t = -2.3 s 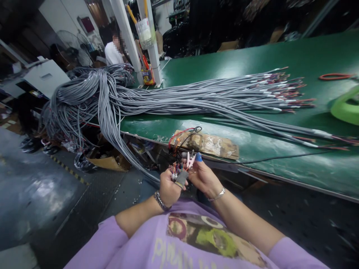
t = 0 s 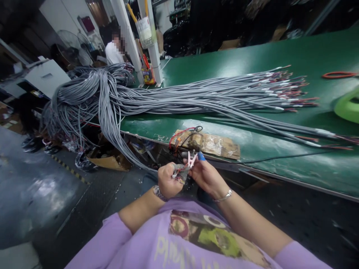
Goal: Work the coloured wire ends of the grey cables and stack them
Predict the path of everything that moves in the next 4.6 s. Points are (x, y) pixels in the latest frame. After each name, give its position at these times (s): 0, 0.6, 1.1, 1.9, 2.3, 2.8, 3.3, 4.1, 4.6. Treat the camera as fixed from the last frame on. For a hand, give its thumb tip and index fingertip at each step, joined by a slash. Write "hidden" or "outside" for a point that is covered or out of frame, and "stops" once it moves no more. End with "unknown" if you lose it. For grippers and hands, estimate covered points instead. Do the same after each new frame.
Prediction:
bunch of grey cables with coloured wire ends: (177, 174) (181, 178) (182, 178) (164, 175) (167, 174) (167, 173) (196, 189) (181, 181) (181, 183)
left hand: (186, 170)/(181, 172) (186, 175)/(185, 177) (186, 175)/(186, 176) (176, 171)/(175, 176) (181, 170)/(178, 177) (180, 169)/(183, 173) (203, 196)/(202, 199) (196, 182)/(191, 188) (193, 182)/(188, 183)
right hand: (193, 152)/(186, 156) (192, 151)/(188, 156) (192, 152)/(189, 156) (191, 167)/(186, 170) (191, 172)/(188, 175) (199, 170)/(197, 171) (205, 189)/(202, 180) (191, 179)/(196, 182) (188, 178)/(192, 183)

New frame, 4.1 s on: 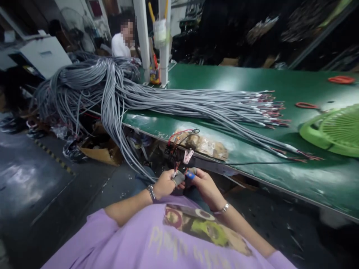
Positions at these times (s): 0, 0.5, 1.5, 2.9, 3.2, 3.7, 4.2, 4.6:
bunch of grey cables with coloured wire ends: (175, 174) (175, 176) (170, 172) (166, 170) (170, 172) (169, 172) (169, 172) (167, 169)
left hand: (189, 175)/(182, 181) (185, 176)/(180, 177) (185, 177)/(175, 179) (182, 172)/(174, 177) (184, 177)/(176, 180) stops
right hand: (185, 172)/(188, 176) (182, 172)/(184, 176) (180, 173)/(177, 173) (182, 170)/(183, 174) (176, 171)/(177, 172) (176, 169)/(177, 172) (180, 165)/(181, 171) (194, 158)/(189, 166)

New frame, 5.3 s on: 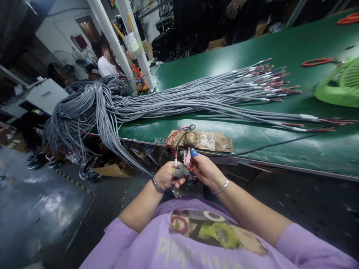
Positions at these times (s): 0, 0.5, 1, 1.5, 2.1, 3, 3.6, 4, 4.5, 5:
bunch of grey cables with coloured wire ends: (176, 165) (177, 165) (175, 171) (173, 171) (174, 171) (173, 170) (173, 175) (172, 171) (172, 171) (174, 177)
left hand: (189, 172)/(185, 174) (191, 172)/(188, 175) (191, 179)/(184, 182) (191, 172)/(184, 177) (192, 172)/(184, 177) (191, 170)/(183, 176) (189, 174)/(184, 181) (189, 170)/(184, 176) (187, 170)/(183, 175) (190, 174)/(185, 182)

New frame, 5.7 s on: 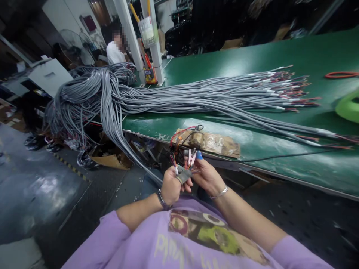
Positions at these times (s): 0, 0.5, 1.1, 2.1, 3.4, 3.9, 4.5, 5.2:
bunch of grey cables with coloured wire ends: (176, 170) (176, 173) (181, 178) (177, 168) (176, 169) (173, 173) (174, 174) (178, 169)
left hand: (192, 168)/(185, 176) (191, 173)/(185, 179) (198, 182)/(189, 183) (194, 169)/(187, 174) (192, 169)/(186, 173) (189, 172)/(183, 179) (190, 173)/(183, 179) (195, 170)/(187, 176)
right hand: (193, 150)/(186, 157) (202, 157)/(188, 163) (188, 176)/(189, 178) (194, 150)/(190, 158) (193, 151)/(187, 157) (196, 170)/(190, 172) (189, 172)/(192, 177) (192, 149)/(187, 157)

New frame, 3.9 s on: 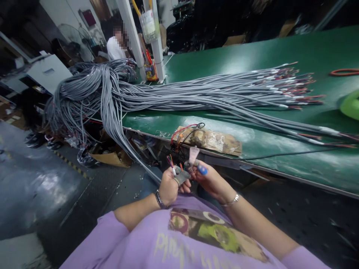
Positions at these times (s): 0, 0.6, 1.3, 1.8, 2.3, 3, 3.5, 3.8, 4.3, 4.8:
bunch of grey cables with coloured wire ends: (174, 171) (175, 171) (179, 167) (180, 166) (174, 169) (178, 171) (179, 175) (174, 173) (170, 171) (170, 169)
left hand: (190, 170)/(183, 176) (191, 171)/(184, 176) (196, 168)/(188, 173) (196, 168)/(189, 173) (191, 168)/(184, 174) (192, 172)/(185, 177) (196, 178)/(187, 181) (188, 172)/(183, 177) (185, 168)/(178, 172) (185, 167)/(180, 172)
right hand: (197, 168)/(191, 169) (190, 170)/(193, 175) (193, 147)/(188, 155) (196, 146)/(188, 154) (195, 149)/(189, 153) (189, 170)/(192, 173) (187, 173)/(189, 176) (186, 169)/(191, 174) (186, 170)/(192, 175) (192, 170)/(196, 176)

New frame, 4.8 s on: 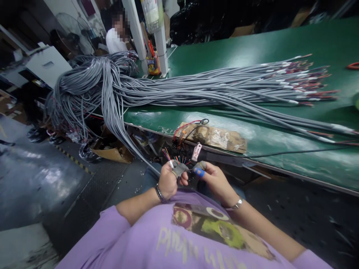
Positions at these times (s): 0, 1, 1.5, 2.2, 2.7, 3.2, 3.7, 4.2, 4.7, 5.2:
bunch of grey cables with coloured wire ends: (172, 165) (179, 163) (176, 166) (179, 163) (177, 168) (183, 172) (176, 168) (177, 162) stops
left hand: (188, 163)/(181, 168) (196, 164)/(188, 168) (194, 166)/(187, 171) (196, 163)/(188, 167) (192, 167)/(185, 172) (198, 176)/(190, 179) (192, 168)/(186, 173) (194, 163)/(188, 167) stops
right hand: (195, 166)/(198, 172) (198, 147)/(194, 154) (198, 145)/(192, 154) (198, 144)/(192, 150) (203, 159)/(192, 163) (189, 171)/(190, 172) (195, 162)/(198, 167) (201, 147)/(200, 158) unknown

